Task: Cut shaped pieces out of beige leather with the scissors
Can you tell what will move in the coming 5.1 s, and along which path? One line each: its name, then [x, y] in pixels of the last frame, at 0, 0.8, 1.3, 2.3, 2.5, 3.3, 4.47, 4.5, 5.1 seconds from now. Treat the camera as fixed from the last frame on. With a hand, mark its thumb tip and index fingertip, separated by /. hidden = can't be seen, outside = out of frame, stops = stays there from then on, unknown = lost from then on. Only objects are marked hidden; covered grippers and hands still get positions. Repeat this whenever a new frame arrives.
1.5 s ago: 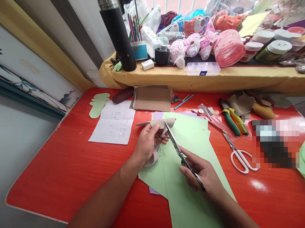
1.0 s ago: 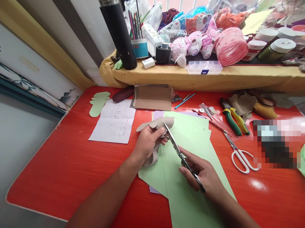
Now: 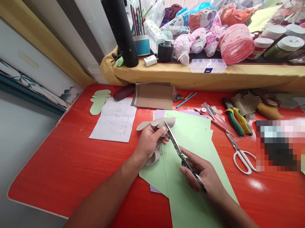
large metal scissors with dark handles: [183, 158] [182, 158] [182, 158] [181, 158] [182, 158] [182, 160] [191, 151] [191, 153] [184, 166]
left hand: [170, 126]/[167, 129] [168, 126]/[165, 130] [167, 126]/[165, 130] [168, 127]/[165, 131] [167, 127]/[165, 130] [165, 124]/[159, 127] [157, 123]/[153, 123] [156, 123]/[153, 122] [156, 124]/[154, 126]
right hand: [178, 164]/[174, 147] [177, 164]/[173, 147] [177, 164]/[173, 147] [176, 165]/[171, 147] [176, 165]/[171, 147] [180, 171]/[172, 148] [188, 157]/[183, 143] [188, 158]/[182, 144] [190, 183]/[175, 154]

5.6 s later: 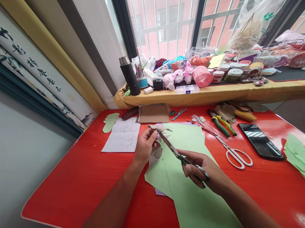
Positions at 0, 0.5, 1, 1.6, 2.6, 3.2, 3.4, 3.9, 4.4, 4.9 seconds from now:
beige leather offcut strip: [156, 154] [157, 160] [157, 161] [159, 163] [157, 162] [158, 163] [159, 163] [157, 156] [158, 155] [158, 159]
left hand: [160, 131]/[159, 133] [165, 133]/[162, 131] [158, 130]/[160, 142] [163, 134]/[166, 145] [161, 133]/[162, 138] [161, 132]/[161, 138] [163, 134]/[163, 139] [150, 126]/[151, 127] [160, 128]/[161, 128] [156, 136]/[161, 133]
right hand: [182, 163]/[173, 151] [175, 167]/[169, 149] [173, 166]/[168, 150] [175, 164]/[171, 149] [173, 164]/[170, 150] [175, 164]/[170, 150] [174, 164]/[170, 149] [176, 163]/[171, 148] [178, 162]/[171, 147] [179, 154]/[174, 146]

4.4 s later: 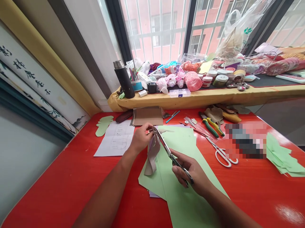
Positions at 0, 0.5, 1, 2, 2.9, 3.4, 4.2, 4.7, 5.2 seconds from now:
large metal scissors with dark handles: [173, 158] [174, 155] [174, 155] [176, 155] [176, 157] [177, 155] [180, 158] [183, 157] [190, 163]
beige leather offcut strip: [152, 157] [152, 161] [152, 163] [153, 157] [154, 155] [157, 161] [155, 166] [155, 165] [155, 163]
left hand: [154, 130]/[154, 131] [150, 138]/[154, 135] [159, 138]/[157, 140] [156, 134]/[158, 134] [156, 151]/[157, 152] [159, 137]/[159, 137] [160, 140]/[162, 145] [163, 140]/[166, 141] [162, 139]/[165, 138]
right hand: [170, 164]/[164, 149] [171, 156]/[167, 148] [171, 156]/[168, 149] [173, 155]/[170, 152] [171, 155]/[168, 153] [172, 153]/[170, 151] [177, 158]/[177, 156] [183, 157]/[178, 158] [191, 163]/[185, 164]

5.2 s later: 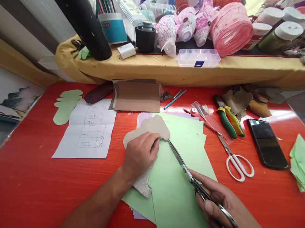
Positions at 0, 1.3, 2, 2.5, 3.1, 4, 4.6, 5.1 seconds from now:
large metal scissors with dark handles: [193, 181] [190, 180] [188, 175] [189, 176] [189, 176] [185, 175] stops
left hand: [157, 140]/[161, 139] [157, 140]/[160, 143] stops
right hand: [202, 197]/[184, 171] [198, 199]/[175, 166] [193, 189]/[174, 163] [195, 192]/[174, 164] [188, 186]/[173, 162] [182, 183]/[172, 163] [190, 193]/[174, 164] [185, 192]/[173, 165]

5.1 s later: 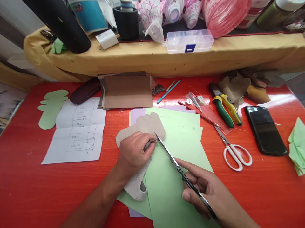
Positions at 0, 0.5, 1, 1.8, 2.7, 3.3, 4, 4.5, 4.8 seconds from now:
large metal scissors with dark handles: [182, 172] [182, 172] [181, 172] [181, 173] [179, 172] [180, 171] [183, 172] [184, 176] [189, 184]
scalloped beige leather piece: [143, 127] [143, 127] [143, 127] [143, 127] [142, 126] [143, 127] [154, 130] [154, 129] [151, 130]
beige leather offcut strip: [137, 184] [137, 184] [137, 184] [137, 184] [137, 180] [136, 185] [134, 192] [127, 205] [127, 205]
left hand: [150, 140]/[155, 142] [149, 140]/[154, 141] [149, 140]/[154, 141] [149, 140]/[153, 140] [149, 139]/[149, 140] [154, 141]/[157, 142] [154, 139]/[150, 150] [149, 128]/[146, 120] [145, 126]/[138, 128]
right hand: [179, 189]/[170, 160] [177, 180]/[169, 159] [180, 196]/[170, 160] [177, 189]/[168, 161] [175, 185]/[168, 161] [174, 182]/[169, 158] [176, 185]/[170, 155] [180, 192]/[171, 156] [191, 204]/[174, 161]

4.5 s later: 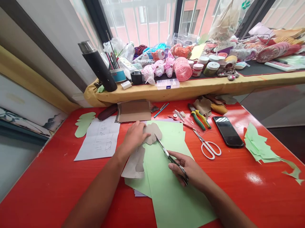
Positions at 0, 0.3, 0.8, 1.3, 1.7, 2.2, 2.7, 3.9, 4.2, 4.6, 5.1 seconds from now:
large metal scissors with dark handles: [171, 158] [174, 160] [173, 147] [171, 147] [170, 148] [173, 147] [169, 152] [164, 160] [158, 165] [156, 165] [155, 166]
scalloped beige leather piece: [152, 132] [149, 132] [143, 148] [150, 153] [151, 154] [152, 156] [156, 167] [145, 167] [142, 165] [141, 164] [138, 164]
left hand: [149, 132]/[146, 127] [146, 130]/[141, 131] [140, 139]/[145, 135] [147, 148]/[148, 138] [148, 151]/[149, 140] [149, 152]/[151, 141] [146, 160]/[153, 150] [142, 145]/[143, 147] [138, 143]/[139, 146] [138, 143]/[139, 145] [136, 143]/[135, 147]
right hand: [166, 161]/[164, 150] [171, 163]/[166, 152] [170, 150]/[166, 139] [166, 152]/[167, 136] [166, 154]/[163, 139] [168, 152]/[165, 137] [165, 162]/[160, 143] [157, 170]/[158, 147] [152, 180]/[152, 152] [150, 182]/[150, 153] [150, 183]/[150, 154]

